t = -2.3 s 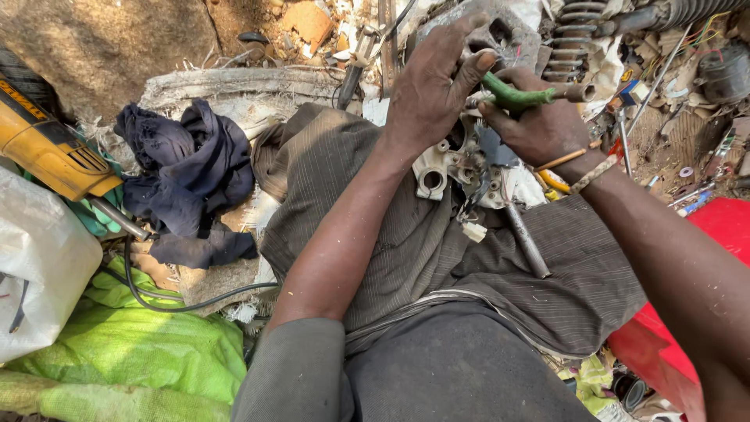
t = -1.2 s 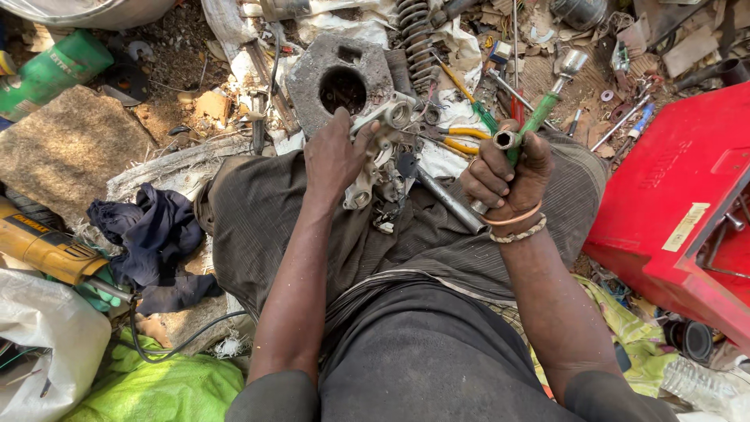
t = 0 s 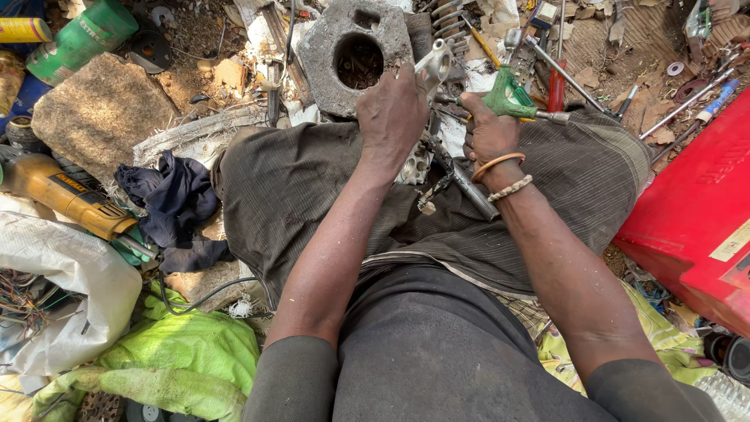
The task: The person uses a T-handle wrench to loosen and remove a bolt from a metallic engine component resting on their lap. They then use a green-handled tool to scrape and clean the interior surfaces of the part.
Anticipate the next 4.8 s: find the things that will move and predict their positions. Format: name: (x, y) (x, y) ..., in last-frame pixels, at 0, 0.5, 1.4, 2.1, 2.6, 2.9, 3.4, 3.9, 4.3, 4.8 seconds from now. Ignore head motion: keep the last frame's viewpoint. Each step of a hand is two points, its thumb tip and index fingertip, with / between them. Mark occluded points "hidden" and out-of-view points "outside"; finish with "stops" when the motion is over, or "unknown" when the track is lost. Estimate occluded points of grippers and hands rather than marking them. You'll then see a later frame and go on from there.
silver metal clamp assembly with handlebar tube and wires: (422, 117) (408, 111) (407, 114) (394, 124) (400, 123) (400, 120) (395, 121) (394, 125) (388, 130) (385, 125)
green cross-shaped socket wrench: (504, 98) (476, 82) (470, 65) (458, 69) (466, 105) (459, 108) (444, 100) (454, 120) (452, 107) (460, 113)
left hand: (420, 71)/(407, 80) (392, 70)/(383, 68) (386, 60)/(377, 60) (373, 69)/(371, 70) (379, 83)/(377, 79) (379, 82)/(376, 71) (377, 84)/(373, 77) (378, 84)/(376, 83) (376, 103)/(362, 81) (370, 103)/(386, 74)
right hand: (463, 98)/(472, 109) (446, 80)/(458, 82) (442, 65)/(450, 80) (417, 67)/(432, 67) (443, 113)/(451, 99) (455, 105)/(459, 97) (436, 100)/(433, 96) (460, 113)/(443, 97) (434, 114)/(429, 96) (444, 115)/(439, 112)

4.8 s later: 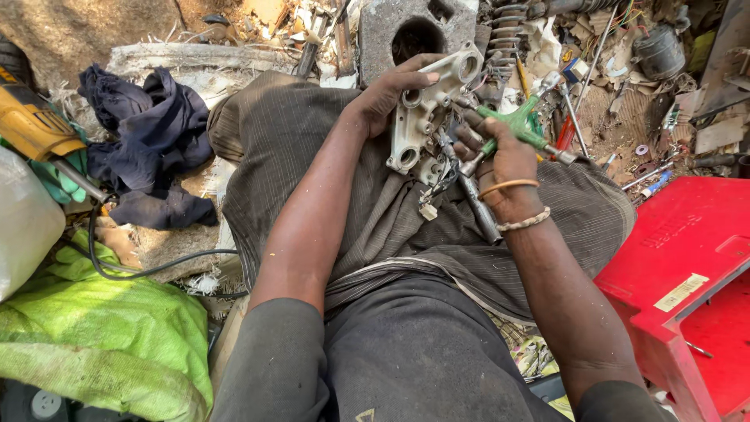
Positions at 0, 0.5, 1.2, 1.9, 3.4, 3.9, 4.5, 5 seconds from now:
green cross-shaped socket wrench: (511, 124) (508, 126) (512, 129) (498, 126) (526, 171) stops
left hand: (430, 83)/(444, 61) (438, 83)/(437, 85) (439, 76)/(433, 85) (439, 79)/(435, 85) (446, 83)/(440, 83) (451, 86)/(441, 84) (455, 89)/(445, 88) (459, 92)/(447, 90)
right hand: (493, 121)/(483, 117) (489, 127)/(476, 123) (492, 131)/(487, 124) (478, 118)/(474, 106) (470, 101)/(473, 101) (459, 97)/(455, 87) (461, 99)/(463, 114) (468, 107)/(473, 111)

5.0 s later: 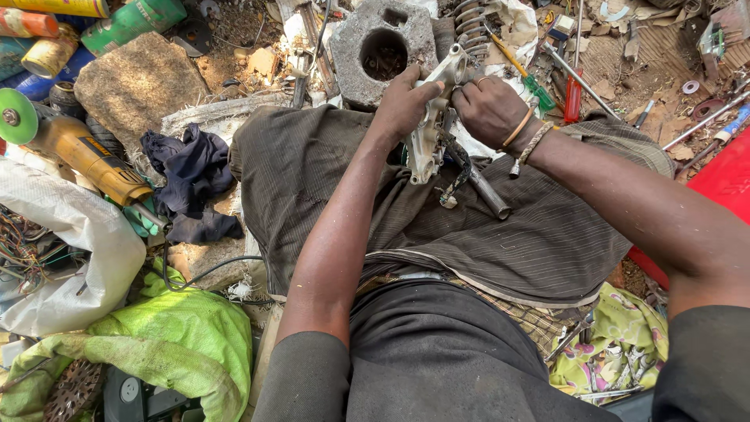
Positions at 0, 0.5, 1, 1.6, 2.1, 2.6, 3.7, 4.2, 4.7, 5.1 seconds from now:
green cross-shaped socket wrench: (520, 148) (520, 148) (520, 148) (520, 148) (531, 138) (597, 85) (558, 124) (525, 109) (521, 107) (522, 104)
right hand: (460, 99)/(469, 102) (458, 102)/(461, 112) (455, 102)/(463, 115) (460, 104)/(470, 118) (508, 133)/(525, 119) (601, 94)/(585, 72) (575, 113)/(527, 106) (543, 88)/(494, 93) (543, 109)/(515, 101) (521, 117)/(526, 103)

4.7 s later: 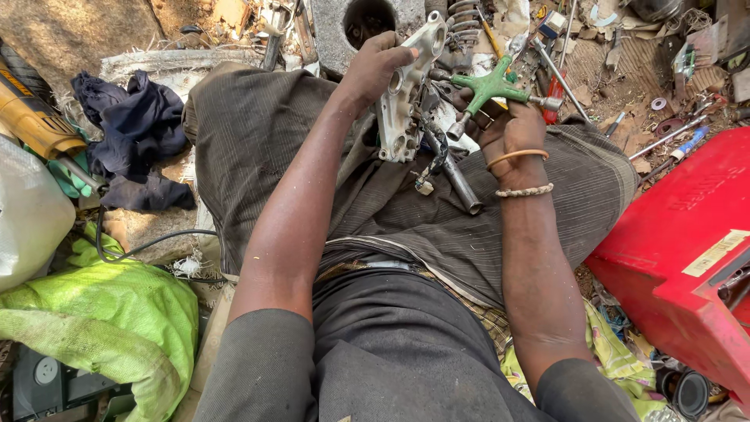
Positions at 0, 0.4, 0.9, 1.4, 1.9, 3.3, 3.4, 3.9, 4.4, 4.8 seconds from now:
green cross-shaped socket wrench: (490, 87) (492, 83) (485, 102) (490, 89) (479, 85) (477, 84) (490, 82) (505, 91) (589, 79) (589, 79)
right hand: (510, 93)/(484, 81) (488, 98)/(495, 85) (471, 108)/(484, 71) (495, 89)/(491, 92) (476, 87)/(479, 70) (488, 87)/(496, 67) (481, 89)/(504, 46) (505, 99)/(503, 92) (440, 73)/(437, 97) (436, 79)/(444, 81)

